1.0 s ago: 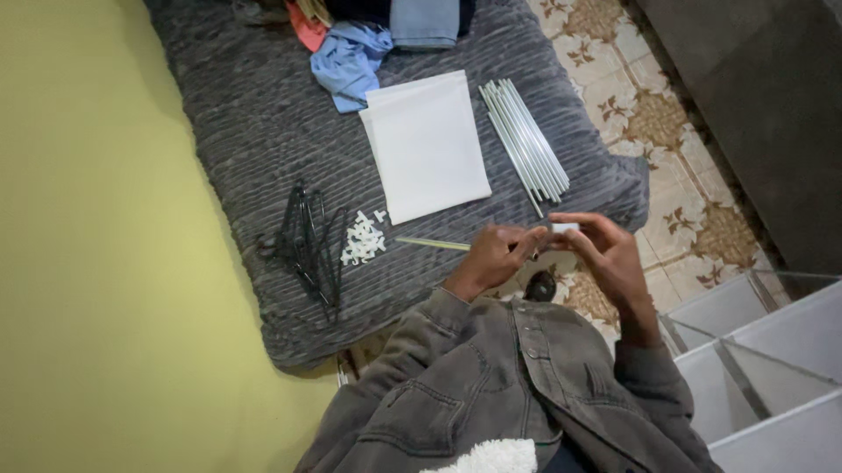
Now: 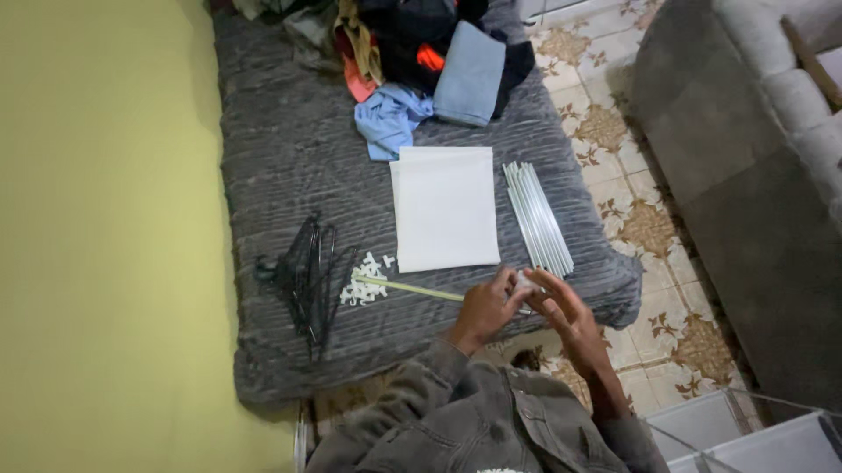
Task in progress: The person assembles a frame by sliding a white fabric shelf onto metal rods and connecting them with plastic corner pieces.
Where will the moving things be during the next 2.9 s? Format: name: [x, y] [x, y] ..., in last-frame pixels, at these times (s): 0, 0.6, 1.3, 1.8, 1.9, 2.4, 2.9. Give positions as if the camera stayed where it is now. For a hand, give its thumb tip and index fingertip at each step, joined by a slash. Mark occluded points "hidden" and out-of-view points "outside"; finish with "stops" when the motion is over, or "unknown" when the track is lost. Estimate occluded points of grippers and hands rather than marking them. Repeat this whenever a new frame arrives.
metal rod: [442, 294] [461, 273] [477, 255] [505, 258] [504, 239] [462, 237] [515, 248]
white plastic corner connector: [526, 282] [505, 276] [401, 282] hidden hidden hidden hidden
left hand: [530, 290]/[517, 282] [493, 281]/[499, 278] [397, 290]/[404, 283] [490, 310]/[498, 309] [490, 314]/[494, 308] [491, 306]/[496, 301] [510, 310]/[508, 301]
right hand: [542, 301]/[535, 270] [519, 294]/[492, 307] [477, 287]/[476, 294] [495, 280]/[491, 278] [497, 281]/[492, 280] [505, 309]/[498, 308] [536, 316]/[532, 314]

